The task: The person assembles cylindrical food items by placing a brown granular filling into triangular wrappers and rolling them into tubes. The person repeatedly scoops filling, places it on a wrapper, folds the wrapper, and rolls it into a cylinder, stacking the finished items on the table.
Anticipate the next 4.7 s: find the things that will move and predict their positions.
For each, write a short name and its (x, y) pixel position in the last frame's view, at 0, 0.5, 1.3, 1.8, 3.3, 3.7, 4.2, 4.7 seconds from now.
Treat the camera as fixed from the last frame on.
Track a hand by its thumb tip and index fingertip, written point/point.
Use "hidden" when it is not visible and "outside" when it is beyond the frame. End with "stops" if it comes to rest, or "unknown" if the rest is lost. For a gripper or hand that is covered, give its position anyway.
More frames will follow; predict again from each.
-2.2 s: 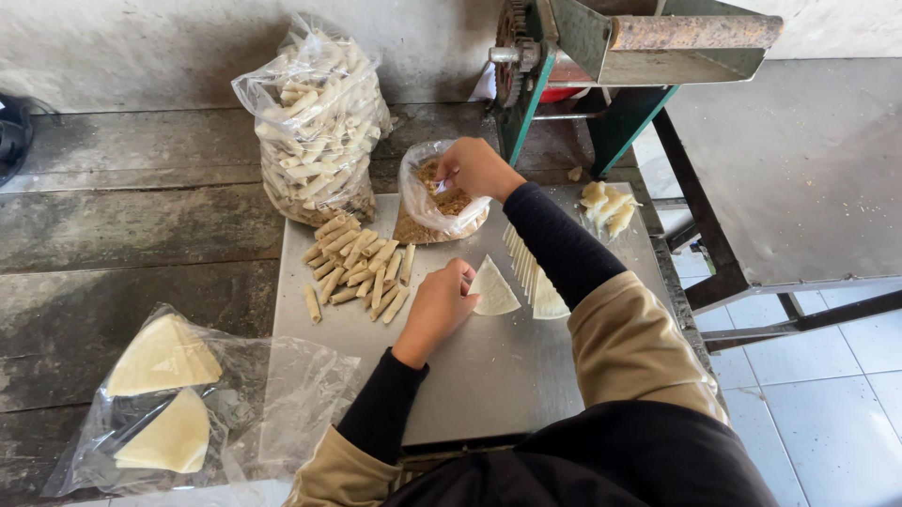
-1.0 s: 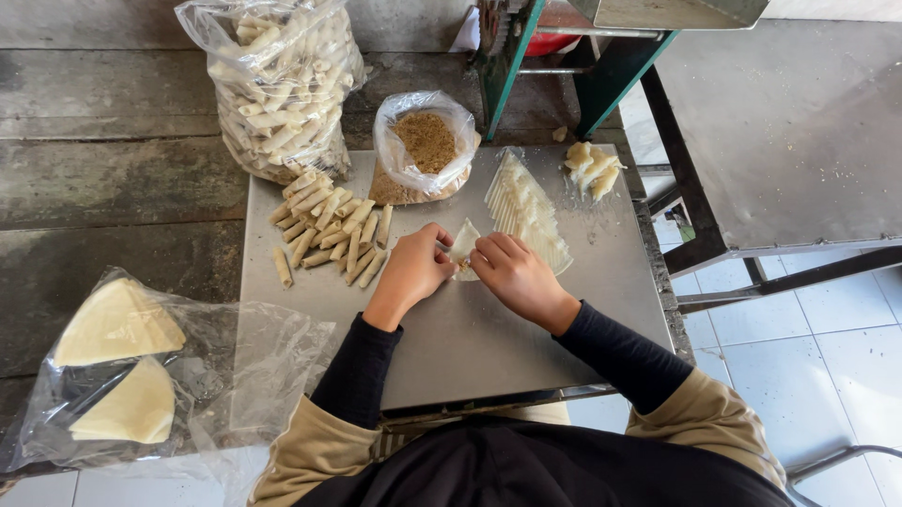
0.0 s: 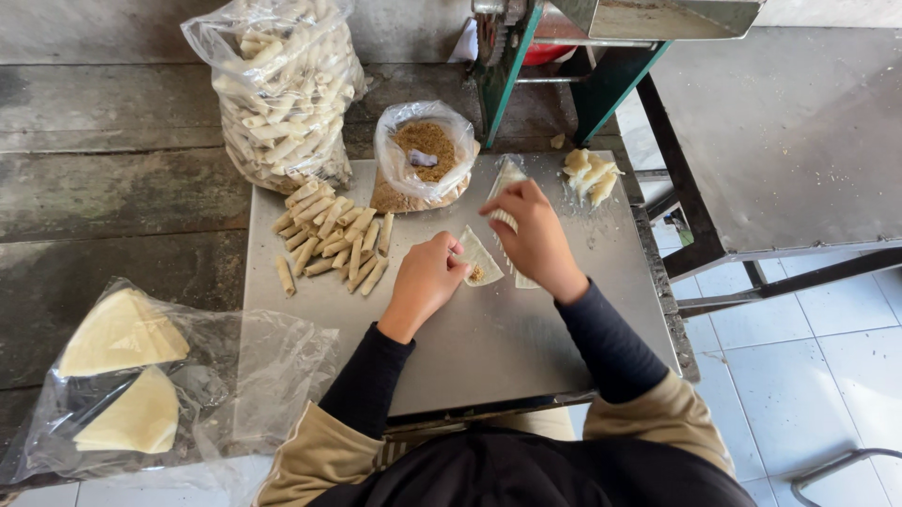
left hand: (468, 266)/(456, 253) (465, 268)/(456, 253) (469, 271)/(458, 257) (468, 272)/(458, 256) (465, 283)/(461, 272) (464, 273)/(455, 259) stops
right hand: (493, 227)/(486, 212) (492, 274)/(497, 267) (506, 276)/(498, 268) (492, 270)/(485, 265) (475, 274)/(467, 269) (475, 272)/(472, 267) (475, 261)/(480, 253) (474, 260)/(483, 256)

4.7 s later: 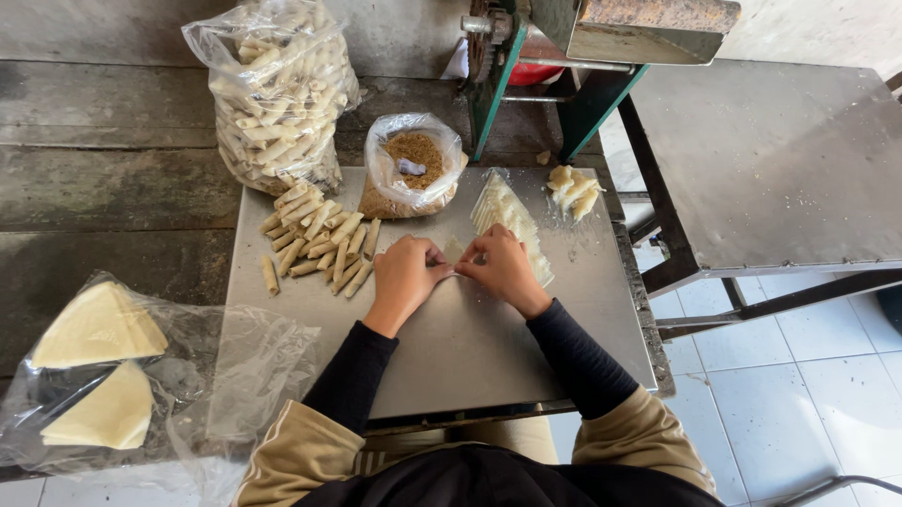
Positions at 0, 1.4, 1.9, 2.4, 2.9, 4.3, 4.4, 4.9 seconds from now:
pale triangular pastry wrapper: (452, 262) (452, 256) (445, 256) (452, 236) (454, 232) (471, 241) stops
left hand: (452, 271)/(440, 266) (442, 257)/(444, 254) (433, 248)/(435, 240) (435, 249)/(446, 236) (443, 236)/(444, 233) (473, 251)/(471, 236) (471, 249)/(469, 237) (466, 247)/(465, 239)
right hand: (460, 270)/(469, 266) (463, 259)/(460, 253) (479, 265)/(458, 253) (489, 254)/(460, 231) (466, 246)/(462, 221) (518, 240)/(514, 223) (499, 251)/(490, 232) (507, 249)/(474, 234)

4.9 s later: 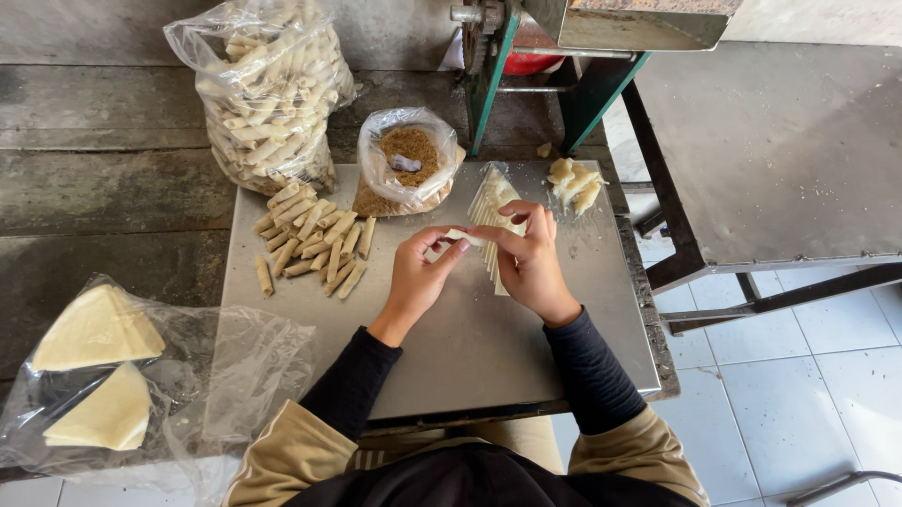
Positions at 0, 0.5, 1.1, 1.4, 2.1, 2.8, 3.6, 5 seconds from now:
pale triangular pastry wrapper: (467, 238) (467, 235) (465, 236) (463, 240) (462, 238) (398, 226) (325, 212) (325, 212)
pale triangular pastry wrapper: hidden hidden hidden hidden hidden hidden (501, 269) (468, 276)
left hand: (467, 244)/(466, 235) (467, 244)/(468, 227) (469, 244)/(469, 227) (472, 246)/(474, 232) (470, 244)/(475, 231) (341, 199)/(325, 216) (495, 274)/(493, 266) (450, 267)/(434, 265)
right hand: (509, 245)/(474, 230) (493, 244)/(482, 227) (482, 245)/(491, 222) (478, 248)/(478, 221) (481, 247)/(480, 234) (513, 227)/(522, 216) (512, 280)/(509, 275) (434, 150)/(430, 145)

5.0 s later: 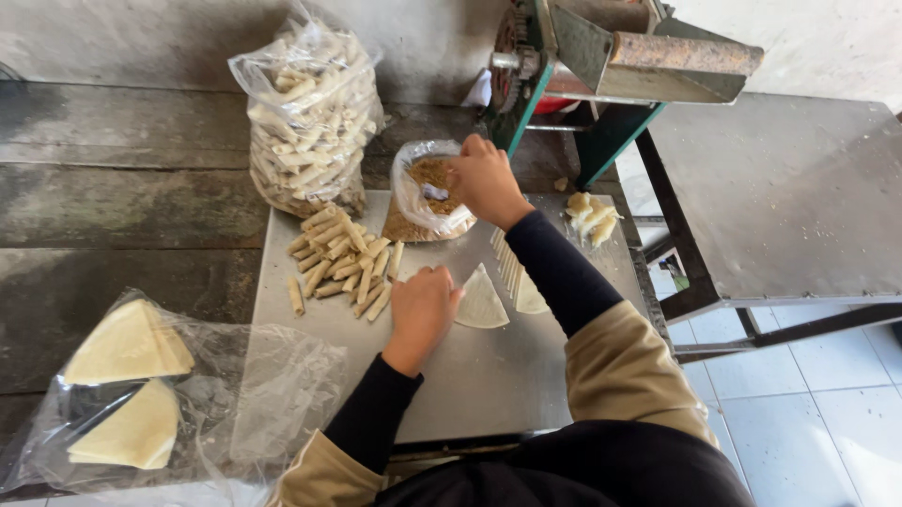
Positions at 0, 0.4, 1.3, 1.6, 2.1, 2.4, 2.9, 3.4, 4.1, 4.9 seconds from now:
small white scoop: (434, 192) (434, 181) (451, 188) (451, 195) (450, 207) (451, 189) (482, 287) (479, 309) (475, 193) (451, 203)
left hand: (462, 290)/(447, 288) (472, 286)/(456, 276) (470, 273)/(460, 252) (476, 299)/(455, 289) (477, 308)/(465, 301) (473, 304)/(462, 284) (458, 311)/(453, 288) (456, 310)/(452, 289) (463, 312)/(456, 290) (464, 312)/(457, 289)
right hand: (451, 178)/(446, 173) (451, 178)/(444, 176) (461, 182)/(456, 183) (458, 190)/(460, 192) (450, 210)/(443, 203) (459, 188)/(457, 182) (496, 284)/(491, 281) (494, 319)/(488, 308) (490, 196)/(486, 187) (448, 193)/(440, 191)

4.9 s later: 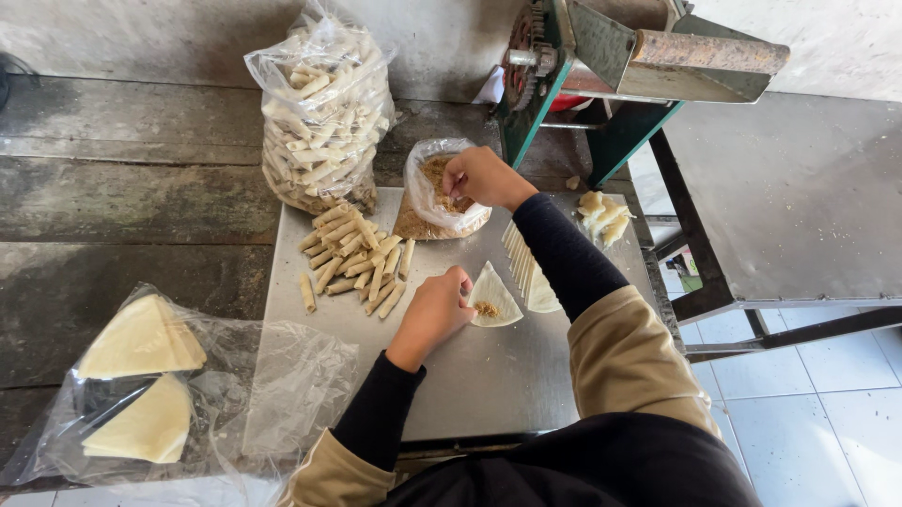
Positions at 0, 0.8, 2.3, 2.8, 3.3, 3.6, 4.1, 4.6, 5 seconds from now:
small white scoop: (459, 201) (493, 288) (440, 174) stops
pale triangular pastry wrapper: (492, 300) (489, 300) (492, 299) (491, 299) (490, 298) (487, 295) (484, 288) (478, 294) (480, 284)
left hand: (471, 310)/(464, 288) (468, 312)/(461, 289) (482, 302)/(472, 283) (481, 301)/(471, 286) (482, 301)/(472, 288) (475, 294)/(471, 286) (475, 306)/(471, 300) (470, 284)/(462, 278) (472, 292)/(466, 290)
right hand: (456, 191)/(448, 189) (506, 283)/(502, 280) (512, 311)/(519, 300) (502, 316)/(514, 306) (503, 314)/(509, 310) (494, 323)/(488, 308) (485, 328)/(483, 305) (478, 288)/(490, 285) (480, 295)/(486, 287)

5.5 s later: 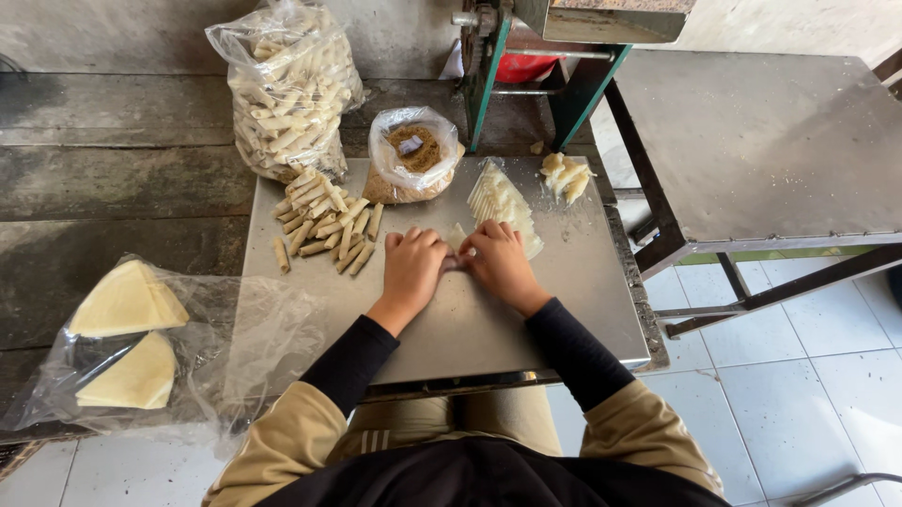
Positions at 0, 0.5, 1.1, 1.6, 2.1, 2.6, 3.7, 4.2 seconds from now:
small white scoop: (410, 144) (410, 144) (410, 144) (410, 144) (410, 144) (413, 138) (426, 125) (420, 126)
pale triangular pastry wrapper: (458, 253) (458, 249) (454, 216) (460, 219) (294, 217) (277, 234) stops
left hand: (454, 257)/(447, 258) (448, 243)/(448, 246) (445, 208)/(436, 206) (457, 220)/(446, 216) (303, 222)/(287, 215) (368, 151)/(362, 135) (419, 145)/(419, 141) (421, 144)/(415, 146)
right hand: (461, 260)/(465, 253) (465, 245)/(467, 242) (458, 210)/(473, 202) (487, 192)/(494, 190) (455, 154)/(455, 149) (421, 148)/(417, 148) (430, 145)/(441, 135) (431, 145)/(434, 143)

